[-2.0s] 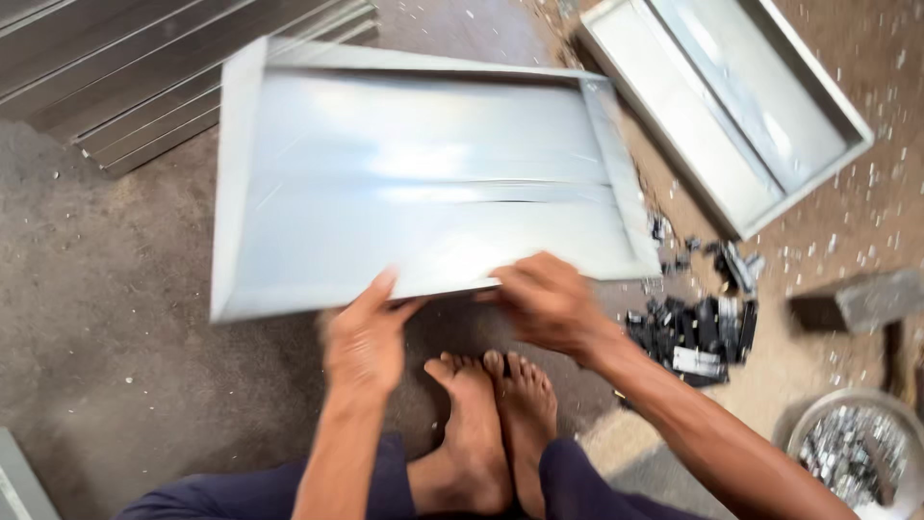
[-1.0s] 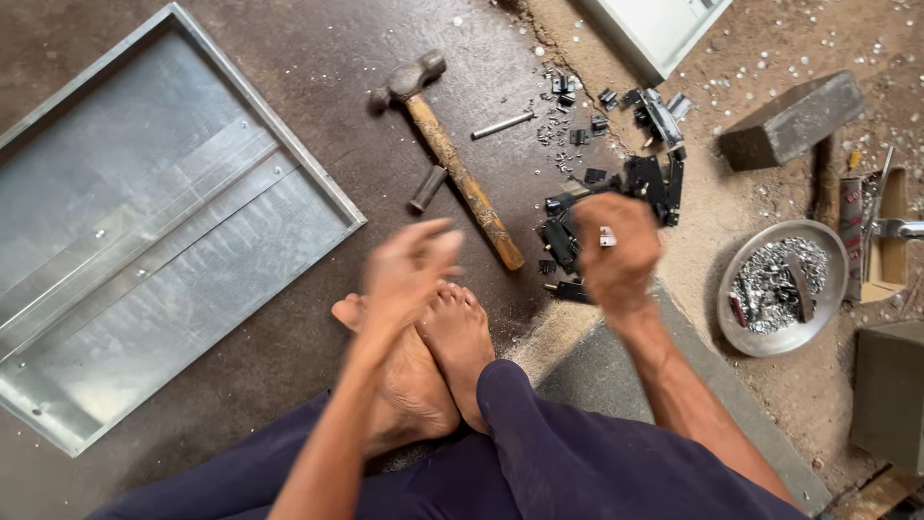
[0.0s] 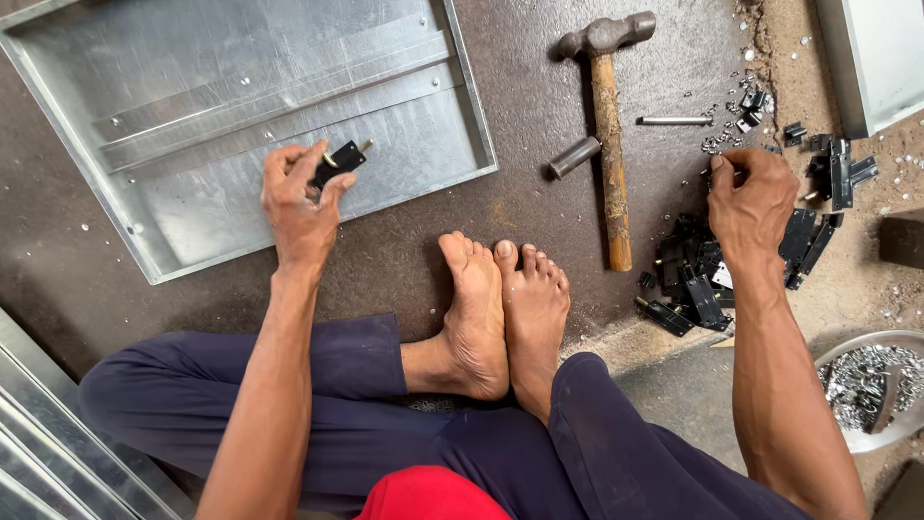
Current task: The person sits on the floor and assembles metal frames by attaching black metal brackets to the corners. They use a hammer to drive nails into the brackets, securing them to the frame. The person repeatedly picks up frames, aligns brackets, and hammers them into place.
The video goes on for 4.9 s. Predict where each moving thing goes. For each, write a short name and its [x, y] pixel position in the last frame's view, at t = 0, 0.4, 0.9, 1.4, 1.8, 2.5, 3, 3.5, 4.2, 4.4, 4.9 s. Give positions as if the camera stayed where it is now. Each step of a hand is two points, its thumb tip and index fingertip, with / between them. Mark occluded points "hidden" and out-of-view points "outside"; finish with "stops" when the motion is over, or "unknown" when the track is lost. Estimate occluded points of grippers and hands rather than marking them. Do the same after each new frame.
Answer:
wooden-handled ball-peen hammer: [609, 137] [609, 137] [609, 137] [609, 137] [605, 130] [578, 147] [565, 143] [570, 125] [576, 70] [570, 71] [752, 217]
black latch bracket with brass bolt: [339, 160] [380, 147] [439, 120] [449, 121] [473, 98] [454, 111] [457, 113] [459, 112] [473, 105] [471, 102] [463, 114]
thin steel punch rod: [674, 121] [674, 121] [674, 121] [674, 121] [674, 121] [674, 121] [674, 121] [674, 121] [674, 121] [674, 121] [678, 140]
left hand: [350, 173]/[326, 143] [380, 164]/[376, 147] [441, 133]/[441, 119] [453, 138]/[443, 116] [479, 118]/[469, 99] [472, 119]/[464, 107] [472, 115]/[463, 116] [474, 118]/[466, 109] [483, 122]/[472, 107] [481, 119]/[471, 105] [658, 133]/[668, 122]
right hand: [722, 160]/[726, 159] [718, 136]/[711, 133] [491, 94]/[484, 77] [484, 130]/[497, 123] [561, 156]/[594, 130] [575, 225]/[574, 233] [566, 212]/[575, 229] [565, 203]/[575, 226] [509, 120]/[536, 104] [509, 112]/[535, 103] [688, 288]/[669, 302]

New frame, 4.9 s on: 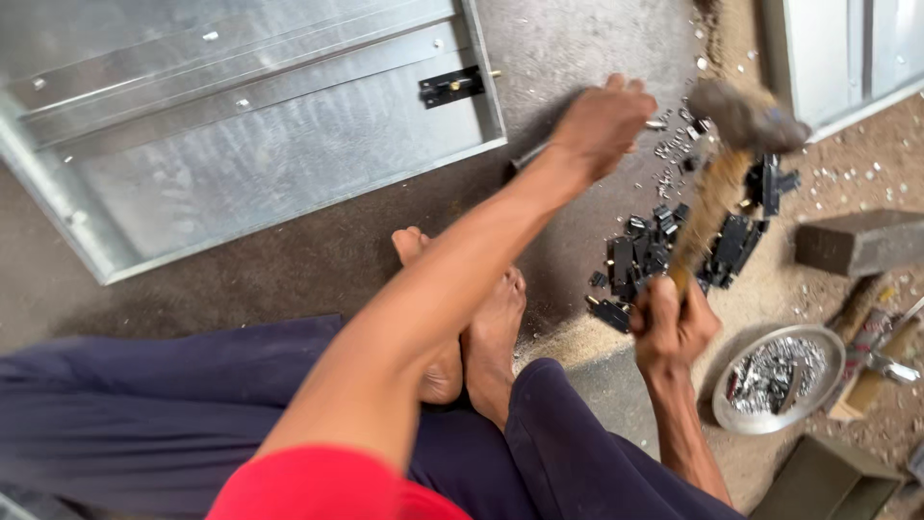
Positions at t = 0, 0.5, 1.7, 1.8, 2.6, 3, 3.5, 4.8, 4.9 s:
wooden-handled ball-peen hammer: [713, 202] [617, 187] [646, 229] [654, 241] [595, 228] [599, 227] [576, 163] [648, 238] [648, 238]
thin steel punch rod: [647, 124] [463, 38] [544, 244] [607, 335] stops
short thick steel cylinder punch: [528, 157] [528, 157] [546, 140] [539, 133] [443, 37] [476, 70] [486, 72] [590, 297] [590, 297]
left hand: [630, 118]/[641, 107] [463, 54]/[474, 28] [561, 144]/[550, 90] [569, 141]/[568, 86] [451, 51]/[451, 13] [468, 77]/[484, 55] [464, 78]/[483, 49] [484, 176]/[451, 117] [477, 187]/[444, 131]
right hand: [666, 275]/[645, 288] [620, 267]/[609, 281] [647, 289]/[636, 315] [645, 298]/[635, 325] [607, 284]/[609, 308] [611, 282]/[614, 307] [584, 234]/[578, 246] [670, 88]/[675, 83] [672, 101]/[674, 97]

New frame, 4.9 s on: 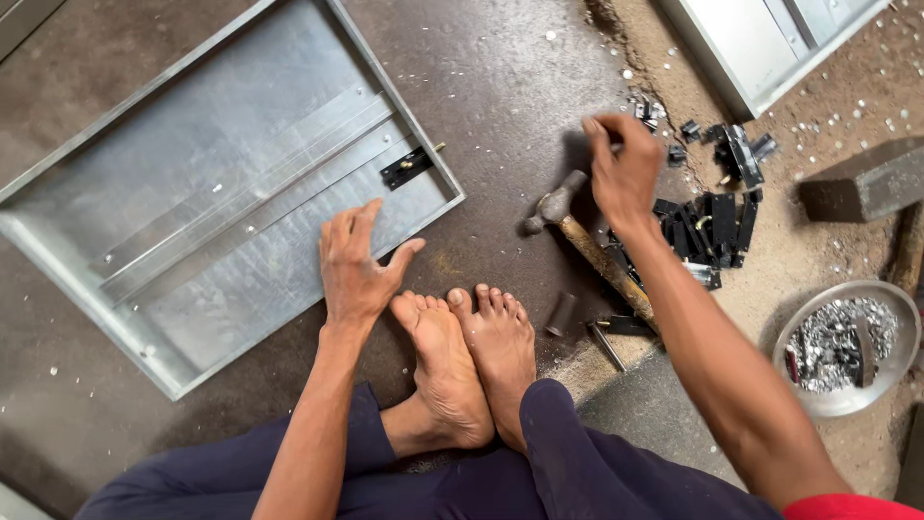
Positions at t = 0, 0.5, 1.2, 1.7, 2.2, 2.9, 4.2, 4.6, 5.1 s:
galvanized metal tray frame: [231, 198] [205, 181] [236, 212] [240, 212] [244, 213] [243, 205] [244, 189] [211, 195] outside
wooden-handled ball-peen hammer: [595, 257] [595, 257] [580, 248] [470, 206] [478, 206] [498, 208] [572, 228] [552, 235] [552, 235]
black latch bracket with brass bolt: [406, 168] [377, 77] [365, 155] [365, 155] [365, 155] [365, 155] [365, 155] [353, 174] [192, 213]
left hand: [421, 242]/[379, 202] [356, 186]/[317, 185] [393, 236]/[383, 227] [394, 236]/[388, 232] [397, 235]/[391, 224] [379, 128]/[356, 127] [410, 127]/[377, 105] [357, 256]/[333, 253] [153, 307]/[90, 287]
right hand: [587, 129]/[589, 126] [424, 175]/[416, 137] [599, 302]/[621, 293] [497, 275]/[511, 291] [501, 282]/[517, 301] [501, 280]/[517, 293] [588, 286]/[603, 299] [510, 279]/[520, 256] [276, 291]/[267, 237]

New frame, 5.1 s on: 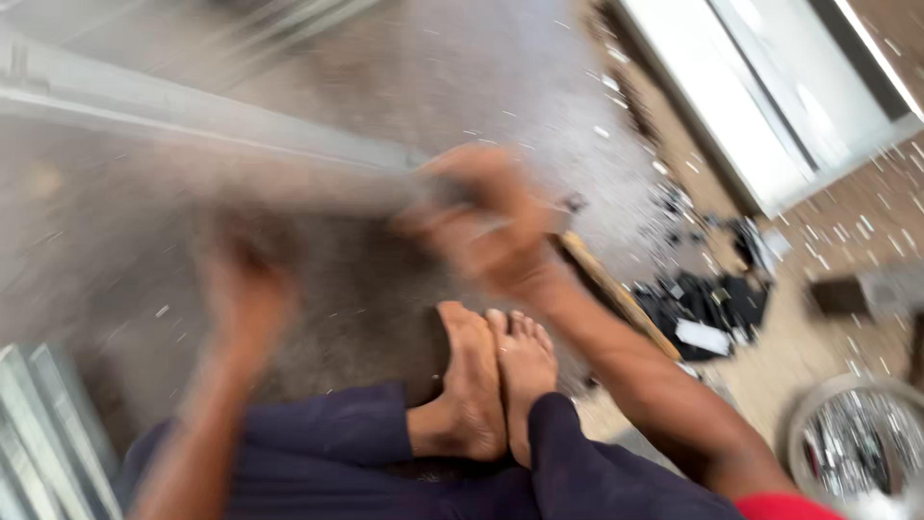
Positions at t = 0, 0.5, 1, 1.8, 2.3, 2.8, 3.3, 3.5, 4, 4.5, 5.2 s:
galvanized metal tray frame: [231, 144] [301, 216] [322, 241] [311, 235] stops
wooden-handled ball-peen hammer: [609, 286] [609, 286] [609, 286] [609, 286] [609, 286] [609, 286] [609, 286] [609, 286] [609, 286] [577, 286] [485, 204]
black latch bracket with brass bolt: [340, 201] [209, 206] stops
black latch bracket with brass bolt: hidden hidden hidden [705, 282] [467, 182] [413, 169] [413, 162] [407, 161] [420, 147] [419, 155] [418, 163]
left hand: [313, 248]/[281, 224] [404, 288]/[389, 275] [454, 298]/[451, 283] [584, 307]/[581, 297] [461, 212]/[463, 188] [407, 189]/[404, 164] [417, 181]/[417, 168] [416, 185]/[406, 168] [420, 170]/[413, 160] [425, 167]/[416, 174] [420, 179]/[412, 182]
right hand: [441, 212]/[445, 178] [670, 237]/[695, 221] [724, 276]/[723, 238] [703, 283]/[714, 283] [623, 217]/[628, 207] [602, 185]/[598, 182] [454, 157]/[442, 150] [446, 168]/[455, 163] [445, 169]/[455, 168] [582, 301]/[604, 306] [503, 232]/[517, 254]

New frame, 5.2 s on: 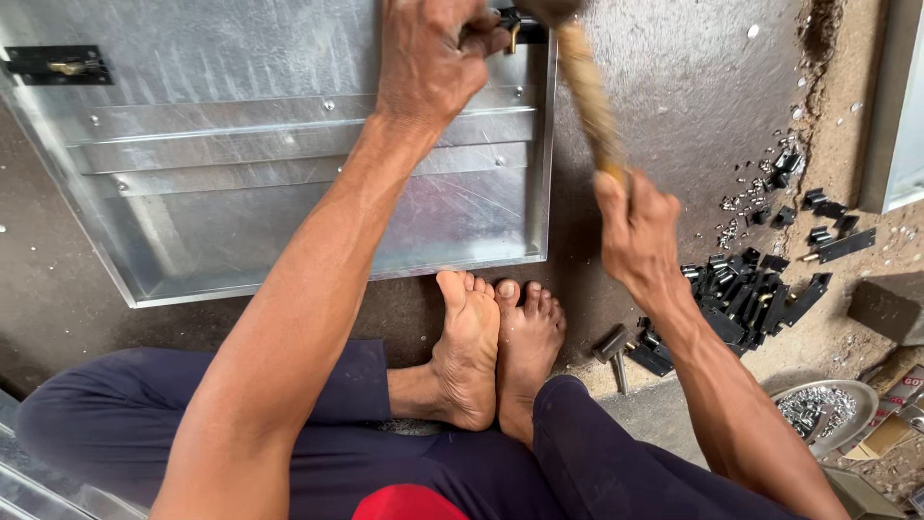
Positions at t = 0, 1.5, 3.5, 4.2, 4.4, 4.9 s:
wooden-handled ball-peen hammer: [589, 101] [718, 210] [705, 213] outside [683, 113] [674, 191]
black latch bracket with brass bolt: [520, 27] [598, 70] stops
short thick steel cylinder punch: [611, 342] [611, 342] [586, 39] outside outside outside
left hand: [499, 33]/[485, 37] outside [542, 63]/[566, 36] outside outside outside
right hand: [613, 179]/[615, 207] [714, 294]/[693, 319] [709, 294]/[700, 324] [778, 242]/[733, 249] [709, 222]/[681, 241] [678, 276]/[682, 268]

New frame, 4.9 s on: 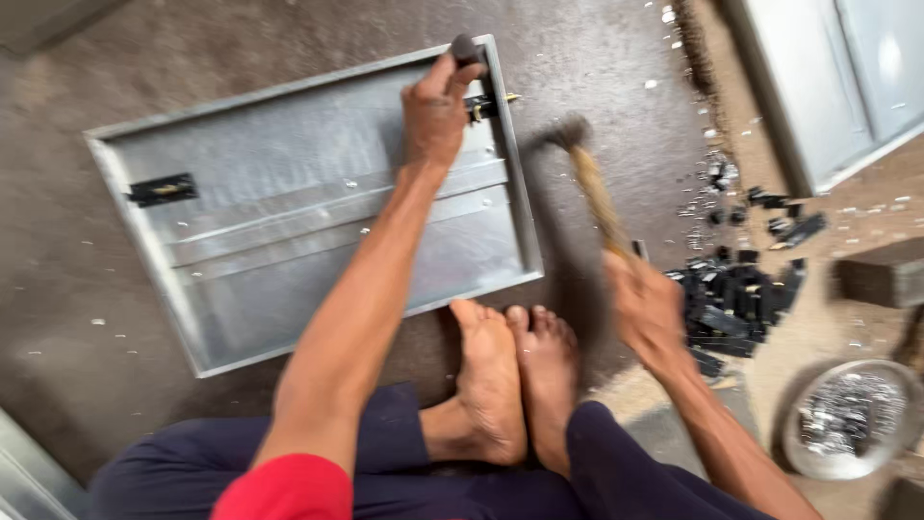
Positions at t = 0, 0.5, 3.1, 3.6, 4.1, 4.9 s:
galvanized metal tray frame: [325, 205] [325, 205] hidden hidden [353, 210] [355, 210]
wooden-handled ball-peen hammer: [599, 202] [645, 289] [579, 156] [537, 149] [664, 140] [700, 135]
black latch bracket with brass bolt: [481, 107] [509, 101] [483, 98] stops
short thick steel cylinder punch: [465, 53] [698, 131] stops
left hand: [479, 78]/[481, 58] [477, 112]/[468, 99] unknown
right hand: [620, 264]/[625, 261] [694, 190]/[699, 180] [598, 222]/[596, 256] [576, 217]/[577, 255] [625, 259]/[616, 278] [678, 245]/[651, 262]

